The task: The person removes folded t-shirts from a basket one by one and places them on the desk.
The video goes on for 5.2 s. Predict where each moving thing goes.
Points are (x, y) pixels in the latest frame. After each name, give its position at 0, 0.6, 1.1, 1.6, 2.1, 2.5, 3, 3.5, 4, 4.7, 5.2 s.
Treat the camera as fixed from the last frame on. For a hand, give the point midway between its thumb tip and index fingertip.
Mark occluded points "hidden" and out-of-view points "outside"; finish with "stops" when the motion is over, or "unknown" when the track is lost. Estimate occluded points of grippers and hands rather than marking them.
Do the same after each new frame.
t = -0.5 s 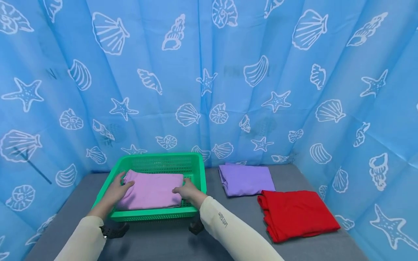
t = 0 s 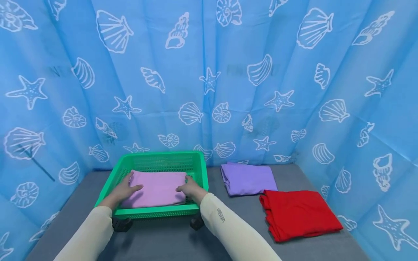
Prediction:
folded pink t-shirt: (155, 189) (158, 190) (158, 191) (159, 191) (159, 191) (159, 190) (159, 187) (157, 185) (156, 177) (168, 176) (180, 180)
left hand: (140, 179) (146, 186) (148, 187) (150, 189) (149, 188) (150, 186) (149, 183) (146, 181) (144, 176) (152, 174) (163, 177)
right hand: (185, 183) (185, 185) (184, 185) (182, 185) (181, 183) (181, 183) (183, 180) (183, 178) (184, 169) (197, 169) (210, 175)

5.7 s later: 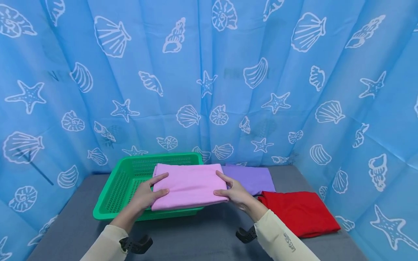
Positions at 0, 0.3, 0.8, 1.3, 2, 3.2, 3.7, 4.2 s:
folded pink t-shirt: (189, 186) (196, 190) (205, 194) (214, 197) (230, 203) (245, 217) stops
left hand: (172, 182) (178, 185) (188, 189) (197, 192) (213, 198) (230, 216) (226, 218) (226, 221)
right hand: (219, 181) (225, 185) (235, 189) (243, 191) (259, 198) (272, 213) (271, 216) (270, 216)

